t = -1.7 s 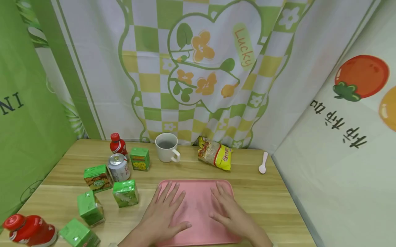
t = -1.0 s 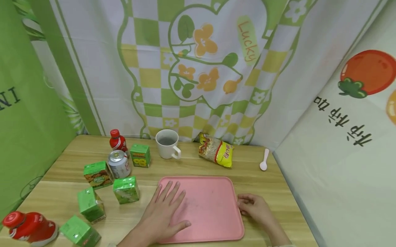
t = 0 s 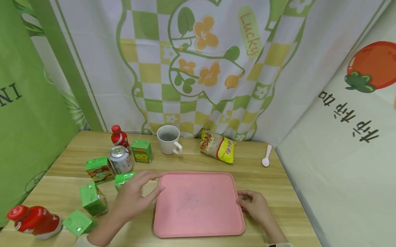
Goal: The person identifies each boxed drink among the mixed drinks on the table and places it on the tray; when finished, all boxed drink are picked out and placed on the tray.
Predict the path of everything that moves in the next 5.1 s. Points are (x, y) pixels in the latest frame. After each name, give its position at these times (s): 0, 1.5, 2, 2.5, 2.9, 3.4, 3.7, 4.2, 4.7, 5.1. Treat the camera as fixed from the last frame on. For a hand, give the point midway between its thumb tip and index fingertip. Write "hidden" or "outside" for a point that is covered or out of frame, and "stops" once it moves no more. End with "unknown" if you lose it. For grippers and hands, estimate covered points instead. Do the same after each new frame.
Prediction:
shiny green juice box: (123, 180) (130, 184) (139, 183) (166, 180) (176, 177) (175, 176) stops
left hand: (166, 181) (137, 178) (148, 178) (173, 174) (185, 173) (184, 172) (184, 172) (184, 172) (179, 170) (153, 177)

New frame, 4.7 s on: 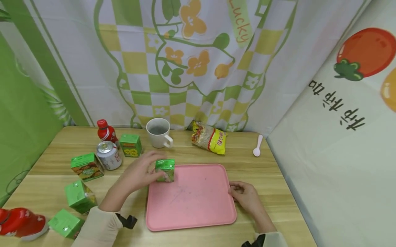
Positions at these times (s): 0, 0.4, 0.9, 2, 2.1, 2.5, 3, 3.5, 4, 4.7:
light green juice box: (67, 225) (67, 225) (67, 225) (77, 228) (78, 227) (79, 227) (90, 219) (121, 193) (169, 163) (191, 160)
left hand: (170, 164) (142, 173) (102, 205) (90, 221) (91, 218) (89, 220) (101, 215) (128, 190) (177, 159) (200, 157)

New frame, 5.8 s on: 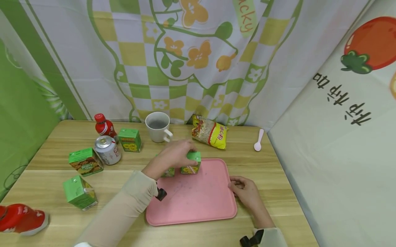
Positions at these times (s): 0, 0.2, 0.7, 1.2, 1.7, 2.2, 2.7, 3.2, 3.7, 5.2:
light green juice box: (80, 192) (80, 192) (80, 192) (80, 192) (83, 190) (87, 190) (90, 190) (106, 184) (142, 182) (165, 187)
left hand: (201, 157) (201, 153) (155, 146) (101, 169) (90, 176) (93, 177) (97, 181) (116, 177) (155, 177) (166, 175)

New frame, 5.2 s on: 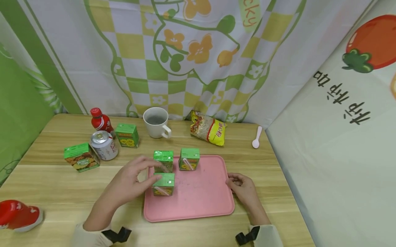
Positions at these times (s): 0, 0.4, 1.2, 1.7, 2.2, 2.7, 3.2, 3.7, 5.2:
green and brown drink carton: (81, 157) (81, 157) (82, 157) (81, 161) (86, 167) (111, 161) (170, 165) (193, 174) (191, 178)
left hand: (165, 172) (128, 157) (85, 148) (85, 151) (89, 156) (118, 153) (180, 160) (203, 170) (199, 174)

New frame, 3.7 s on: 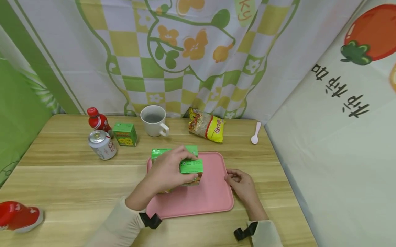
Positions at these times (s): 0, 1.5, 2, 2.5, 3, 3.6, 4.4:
green juice box with yellow print: (125, 134) (125, 134) (125, 134) (125, 134) (127, 135) (132, 139) (134, 138)
left hand: (200, 167) (197, 171) (184, 154) (143, 127) (136, 125) (140, 128) (140, 130)

